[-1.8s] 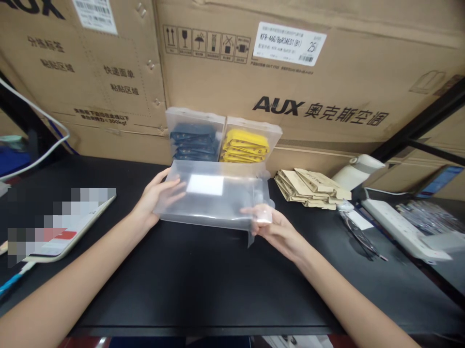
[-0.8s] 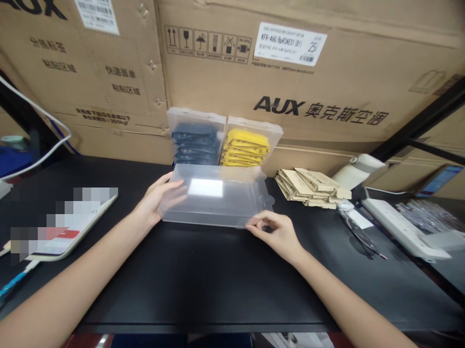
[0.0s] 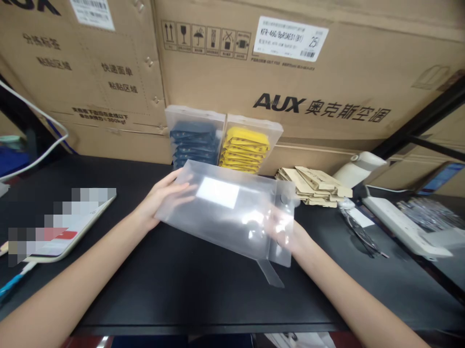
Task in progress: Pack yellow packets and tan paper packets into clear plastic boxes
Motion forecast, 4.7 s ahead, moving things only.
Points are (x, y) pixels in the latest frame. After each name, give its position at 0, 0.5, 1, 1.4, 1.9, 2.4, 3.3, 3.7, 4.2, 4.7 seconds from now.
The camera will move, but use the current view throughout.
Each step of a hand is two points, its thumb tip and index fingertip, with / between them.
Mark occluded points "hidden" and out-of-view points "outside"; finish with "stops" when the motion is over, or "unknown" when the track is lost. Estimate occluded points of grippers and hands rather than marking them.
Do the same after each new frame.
clear plastic box with white label: (220, 211) (243, 218) (233, 216) (218, 213) (224, 224) (221, 228) (219, 216) (222, 219) (216, 204) (213, 206)
left hand: (191, 185)/(191, 169) (209, 195)/(207, 176) (202, 194)/(202, 183) (195, 189)/(193, 179) (200, 202)/(199, 180) (197, 195)/(197, 180) (194, 192)/(193, 177) (197, 192)/(193, 179) (186, 187)/(182, 174) (186, 187)/(182, 175)

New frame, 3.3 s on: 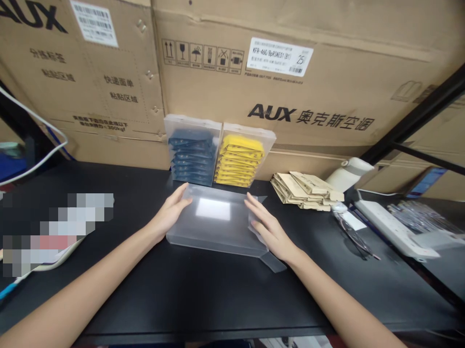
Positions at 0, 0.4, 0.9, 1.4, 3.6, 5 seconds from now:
clear plastic box with white label: (216, 220) (219, 223) (213, 209) (210, 211) (204, 213) (212, 212)
left hand: (192, 197)/(190, 182) (194, 198)/(191, 185) (184, 192)/(180, 179) (184, 192)/(180, 180) (183, 192)/(184, 186) (186, 191)/(188, 184)
right hand: (253, 219)/(244, 201) (265, 209)/(258, 196) (262, 211)/(255, 199) (251, 221)/(240, 204) (171, 189)/(170, 187) (294, 194)/(292, 186)

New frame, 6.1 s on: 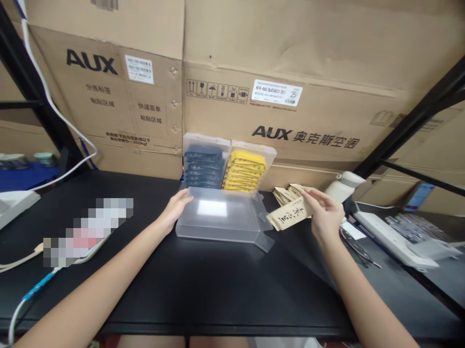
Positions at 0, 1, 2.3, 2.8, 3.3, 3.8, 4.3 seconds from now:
clear plastic box with white label: (218, 216) (211, 213) (230, 233) (239, 237) (239, 240) stops
tan paper packet: (290, 214) (276, 225) (237, 227) (213, 231) (200, 225) stops
left hand: (195, 196)/(196, 191) (194, 196)/(191, 189) (213, 209)/(212, 197) (217, 212)/(216, 199) (217, 211)/(213, 197) (219, 210)/(215, 197) (218, 211)/(211, 196)
right hand: (303, 194)/(309, 191) (284, 218)/(279, 210) (252, 223)/(248, 222) (231, 227)/(228, 228) (208, 223)/(213, 202) (206, 230)/(220, 197) (196, 245)/(200, 206)

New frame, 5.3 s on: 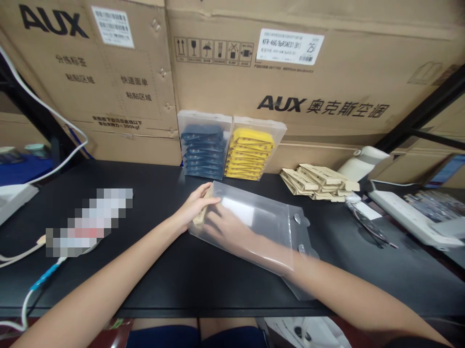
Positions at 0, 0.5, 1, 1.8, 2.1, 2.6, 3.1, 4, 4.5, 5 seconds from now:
clear plastic box with white label: (246, 227) (245, 227) (245, 228) (245, 227) (245, 227) (245, 227) (245, 227) (245, 227) (245, 226) (232, 209)
left hand: (222, 197)/(218, 184) (222, 198)/(219, 185) (221, 198)/(219, 185) (221, 198)/(219, 184) (221, 198)/(219, 185) (221, 198)/(219, 185) (221, 198)/(219, 185) (221, 198)/(219, 185) (221, 197)/(219, 184) (210, 189)/(207, 178)

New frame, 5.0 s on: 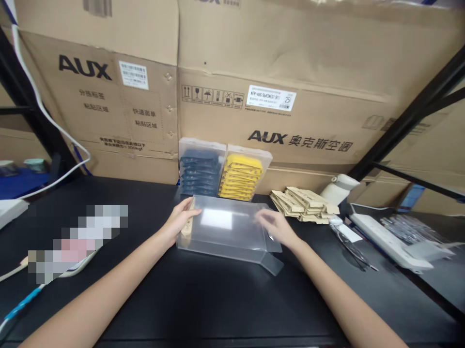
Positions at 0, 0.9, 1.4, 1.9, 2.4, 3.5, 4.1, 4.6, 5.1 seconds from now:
clear plastic box with white label: (224, 229) (224, 229) (224, 230) (223, 232) (223, 233) (222, 233) (213, 222) (207, 219) (208, 219)
tan paper packet: (187, 223) (188, 224) (188, 223) (188, 225) (188, 225) (187, 225) (179, 216) (174, 214) (175, 216)
tan paper packet: (285, 201) (283, 202) (285, 193) (280, 191) (276, 197) (274, 198) (281, 204) (279, 220) (275, 214)
left hand: (203, 209)/(201, 198) (204, 210)/(201, 199) (204, 210)/(202, 199) (205, 210)/(201, 200) (205, 210)/(201, 199) (205, 211)/(201, 199) (196, 205)/(193, 196) (191, 203)/(189, 194) (192, 203)/(191, 195)
right hand: (256, 214)/(253, 220) (283, 210)/(283, 201) (287, 202)/(289, 196) (289, 196)/(289, 195) (292, 197)/(286, 197) (290, 198)/(284, 197) (284, 199)/(281, 200) (282, 220)/(276, 214) (279, 213)/(281, 212)

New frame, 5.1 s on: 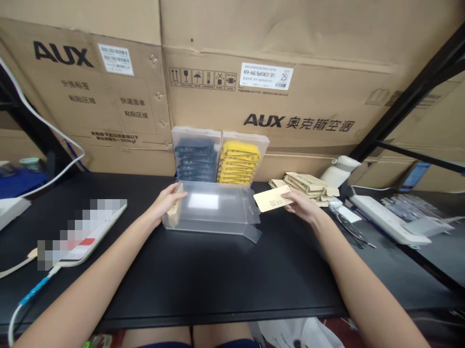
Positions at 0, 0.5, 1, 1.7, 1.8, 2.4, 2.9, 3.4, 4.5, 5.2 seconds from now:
clear plastic box with white label: (207, 208) (214, 209) (224, 218) (228, 219) (231, 223) (243, 233) stops
tan paper packet: (174, 206) (181, 210) (191, 213) (193, 213) (195, 215) (203, 217) stops
tan paper packet: (273, 199) (254, 214) (254, 218) (240, 220) (235, 224) (218, 223) (217, 223) (218, 223) (214, 222) (209, 219)
left hand: (190, 192)/(189, 185) (196, 195)/(194, 187) (204, 200)/(202, 190) (199, 201)/(205, 188) (203, 200)/(206, 189) (213, 204)/(214, 192) stops
right hand: (278, 198)/(280, 197) (264, 210)/(262, 205) (265, 218)/(258, 213) (249, 219)/(247, 211) (246, 223)/(244, 214) (226, 222)/(226, 203) (226, 222)/(226, 201) (227, 222)/(226, 201) (227, 223)/(224, 223) (223, 242)/(210, 224)

